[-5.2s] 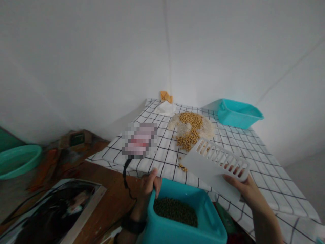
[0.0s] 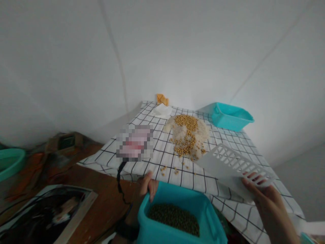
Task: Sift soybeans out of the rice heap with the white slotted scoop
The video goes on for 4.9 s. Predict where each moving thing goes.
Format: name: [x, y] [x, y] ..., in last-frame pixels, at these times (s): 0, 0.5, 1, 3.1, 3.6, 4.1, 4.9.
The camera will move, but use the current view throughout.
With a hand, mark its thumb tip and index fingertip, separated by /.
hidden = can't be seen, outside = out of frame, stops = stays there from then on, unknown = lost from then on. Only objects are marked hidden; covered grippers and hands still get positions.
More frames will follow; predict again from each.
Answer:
white slotted scoop: [234, 171] [223, 170] [222, 171] [231, 161] [214, 153] [225, 161] [231, 168]
right hand: [242, 178]/[241, 177] [228, 179]/[228, 177] [228, 179]/[228, 178] [231, 167]/[232, 168] [214, 162]/[213, 164] [229, 167]/[227, 166] [238, 177]/[236, 177]

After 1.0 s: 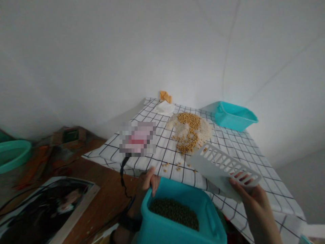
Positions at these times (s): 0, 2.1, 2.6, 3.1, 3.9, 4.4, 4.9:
white slotted scoop: [223, 169] [233, 160] [217, 152] [227, 160] [233, 167] [231, 177] [213, 182]
right hand: [229, 178]/[229, 177] [233, 166]/[234, 168] [217, 160]/[215, 162] [231, 166]/[229, 165] [239, 177]/[237, 176] [238, 185]/[234, 183] [226, 187]/[221, 187]

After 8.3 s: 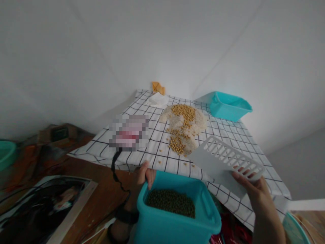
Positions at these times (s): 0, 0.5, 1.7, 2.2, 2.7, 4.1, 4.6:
white slotted scoop: [226, 164] [219, 161] [204, 149] [192, 159] [229, 148] [215, 140] [190, 123]
right hand: [233, 172]/[232, 171] [226, 169]/[225, 168] [208, 157]/[206, 153] [200, 162]/[195, 158] [233, 155]/[235, 154] [218, 149]/[218, 151] [197, 131]/[195, 129]

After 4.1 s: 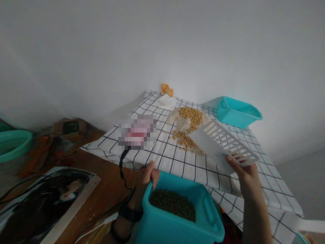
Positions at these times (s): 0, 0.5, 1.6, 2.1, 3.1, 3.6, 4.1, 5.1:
white slotted scoop: [222, 145] [198, 126] [171, 134] [186, 143] [174, 131] [189, 136] [219, 148] [219, 157]
right hand: [226, 155]/[225, 157] [205, 134]/[203, 132] [177, 123]/[178, 120] [188, 130]/[190, 130] [182, 131]/[185, 130] [198, 137]/[198, 134] [228, 154]/[225, 152] [228, 165]/[227, 164]

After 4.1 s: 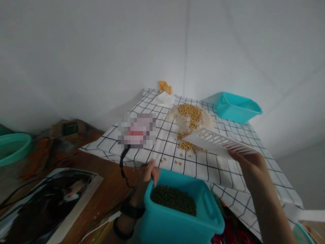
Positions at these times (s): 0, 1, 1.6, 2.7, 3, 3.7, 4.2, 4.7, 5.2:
white slotted scoop: [219, 144] [219, 153] [211, 159] [225, 160] [233, 159] [230, 164] [236, 172] [229, 165] [230, 151]
right hand: [228, 150]/[225, 148] [229, 160]/[228, 160] [218, 164]/[216, 165] [236, 163]/[235, 164] [242, 165]/[239, 164] [241, 169]/[241, 170] [239, 176]/[239, 177] [236, 169]/[236, 171] [237, 159]/[237, 155]

